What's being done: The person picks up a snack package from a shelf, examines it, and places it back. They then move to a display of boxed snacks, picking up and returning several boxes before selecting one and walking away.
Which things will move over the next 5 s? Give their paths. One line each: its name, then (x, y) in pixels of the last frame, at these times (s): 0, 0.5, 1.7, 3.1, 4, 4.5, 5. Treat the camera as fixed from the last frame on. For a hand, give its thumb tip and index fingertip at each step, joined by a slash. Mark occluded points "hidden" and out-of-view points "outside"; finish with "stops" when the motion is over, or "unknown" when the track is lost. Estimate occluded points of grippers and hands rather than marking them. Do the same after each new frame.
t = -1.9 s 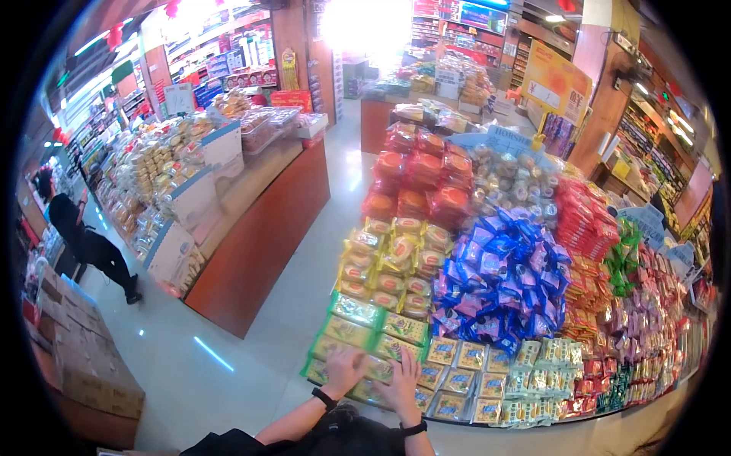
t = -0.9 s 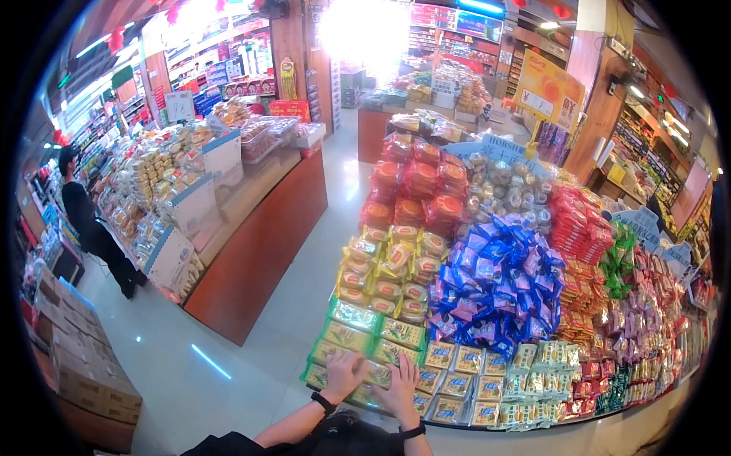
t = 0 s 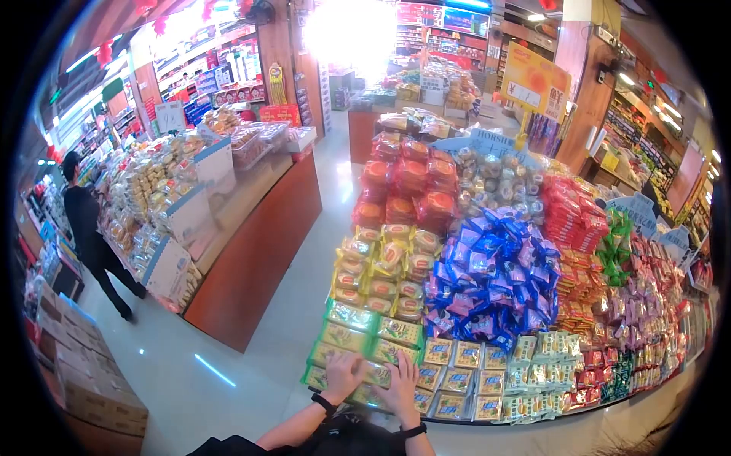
left hand: (364, 364)/(361, 361) (364, 362)/(361, 361) (364, 362)/(361, 362) (364, 365)/(361, 362) (366, 365)/(359, 367) (370, 380)/(363, 379) outside

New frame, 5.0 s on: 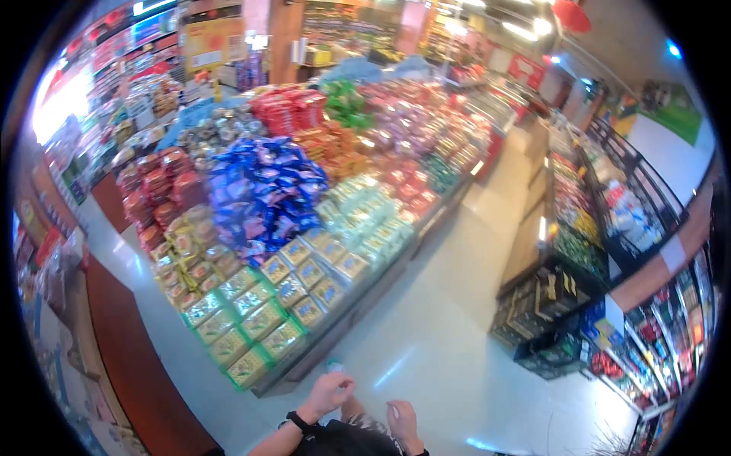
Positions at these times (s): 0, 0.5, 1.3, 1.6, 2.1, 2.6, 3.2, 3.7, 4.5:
green-edged yellow snack packs: hidden hidden hidden hidden hidden hidden hidden outside (585, 440)
left hand: (356, 388)/(352, 384) (404, 448)/(407, 441) outside outside outside (558, 455)/(555, 453) outside/(574, 455) outside (591, 438)/(581, 441)
right hand: (388, 407)/(388, 403) outside/(411, 453) outside outside outside outside outside outside (581, 450)/(582, 444)

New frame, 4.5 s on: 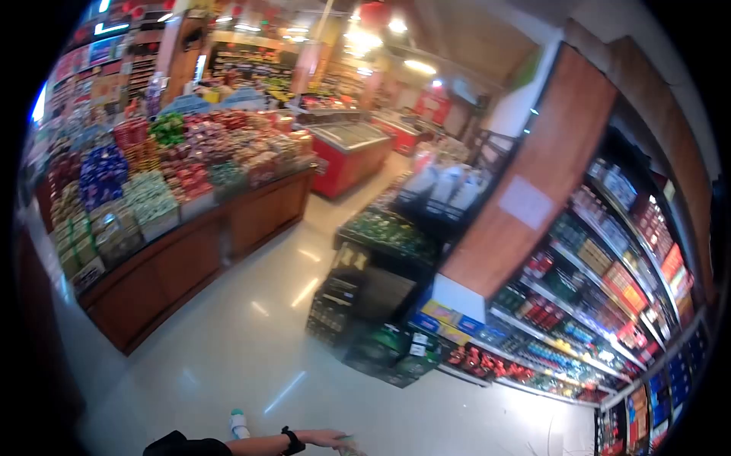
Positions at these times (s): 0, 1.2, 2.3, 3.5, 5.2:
green-edged yellow snack packs: (349, 446) (178, 351) (147, 296) (90, 252) (67, 250)
left hand: (351, 443)/(343, 446) (164, 344)/(162, 332) (135, 290)/(137, 279) (84, 245)/(84, 236) (64, 253)/(56, 252)
right hand: outside/(356, 453) (194, 374)/(201, 359) (161, 311)/(164, 305) (96, 264)/(100, 261) (71, 253)/(71, 244)

